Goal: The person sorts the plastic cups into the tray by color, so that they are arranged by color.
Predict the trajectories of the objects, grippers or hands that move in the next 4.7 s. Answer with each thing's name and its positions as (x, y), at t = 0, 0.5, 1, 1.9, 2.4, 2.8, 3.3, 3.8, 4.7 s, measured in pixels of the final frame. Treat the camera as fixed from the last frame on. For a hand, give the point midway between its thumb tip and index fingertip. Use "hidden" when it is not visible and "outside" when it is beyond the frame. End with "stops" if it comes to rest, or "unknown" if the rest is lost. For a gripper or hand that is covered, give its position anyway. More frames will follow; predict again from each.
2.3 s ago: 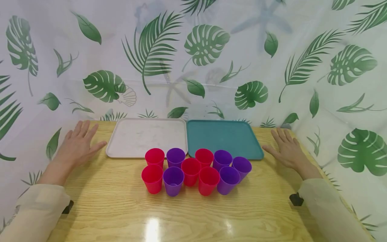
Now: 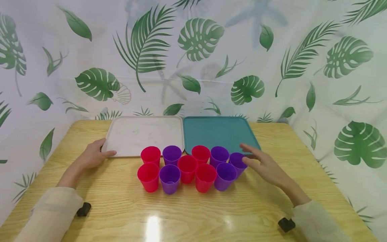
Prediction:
purple plastic cup: (237, 164) (238, 164) (238, 164) (251, 143) (255, 123) (251, 117) (242, 115) (243, 115) (243, 120)
right hand: (243, 149) (239, 155) (237, 157) (251, 135) (256, 117) (253, 112) (244, 110) (245, 110) (247, 113)

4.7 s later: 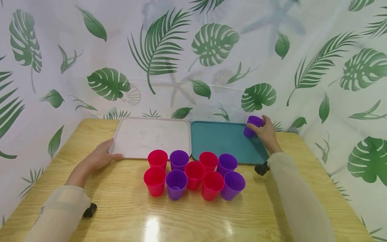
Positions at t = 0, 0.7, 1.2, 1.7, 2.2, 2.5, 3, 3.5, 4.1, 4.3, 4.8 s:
purple plastic cup: (233, 186) (233, 186) (233, 186) (233, 186) (233, 186) (233, 186) (232, 185) (233, 188) (233, 194) (236, 196) (254, 190)
right hand: (257, 119) (271, 118) (263, 130) (251, 148) (248, 165) (243, 172) (240, 174) (238, 178) (238, 185) (240, 186) (255, 178)

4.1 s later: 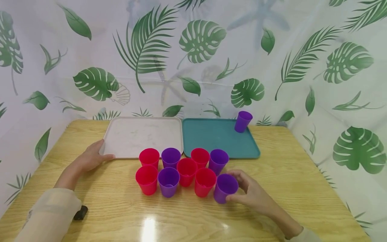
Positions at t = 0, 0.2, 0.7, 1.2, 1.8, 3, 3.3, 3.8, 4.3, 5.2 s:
purple plastic cup: (226, 188) (228, 190) (244, 183) (262, 166) (262, 137) (214, 120) (216, 120) stops
right hand: (229, 179) (231, 180) (246, 172) (263, 156) (262, 130) (217, 114) (218, 114) (223, 114) (222, 114) (227, 109)

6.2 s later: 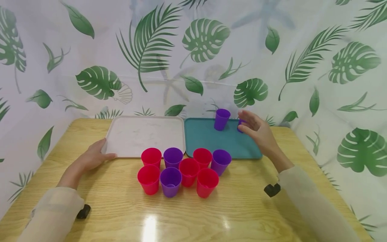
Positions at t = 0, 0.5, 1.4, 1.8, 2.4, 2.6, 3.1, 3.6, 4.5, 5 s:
purple plastic cup: (220, 162) (220, 162) (220, 162) (220, 162) (221, 162) (222, 162) (231, 166) (232, 168) (229, 140) (212, 133)
right hand: (242, 119) (236, 133) (227, 149) (224, 152) (223, 154) (224, 154) (233, 156) (234, 157) (230, 132) (214, 125)

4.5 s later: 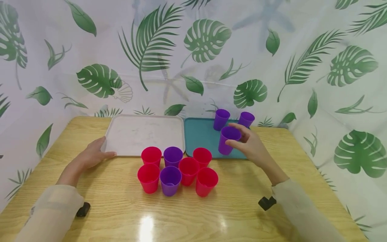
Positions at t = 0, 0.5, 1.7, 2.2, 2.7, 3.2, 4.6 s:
purple plastic cup: (229, 141) (212, 132) (199, 116) (201, 116) (202, 119) stops
right hand: (229, 132) (214, 125) (203, 110) (205, 110) (206, 113) (206, 115) (193, 129)

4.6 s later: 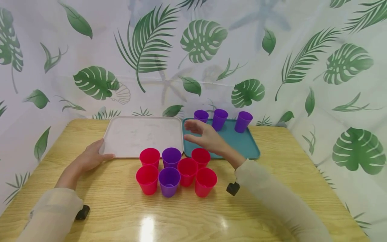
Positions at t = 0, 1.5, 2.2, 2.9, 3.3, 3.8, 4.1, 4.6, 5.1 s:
purple plastic cup: (171, 159) (171, 159) (171, 159) (174, 149) (177, 139) (189, 130) (201, 126) (219, 125) (232, 127)
right hand: (191, 130) (178, 152) (178, 154) (181, 141) (184, 131) (196, 122) (206, 119) (224, 118) (235, 119)

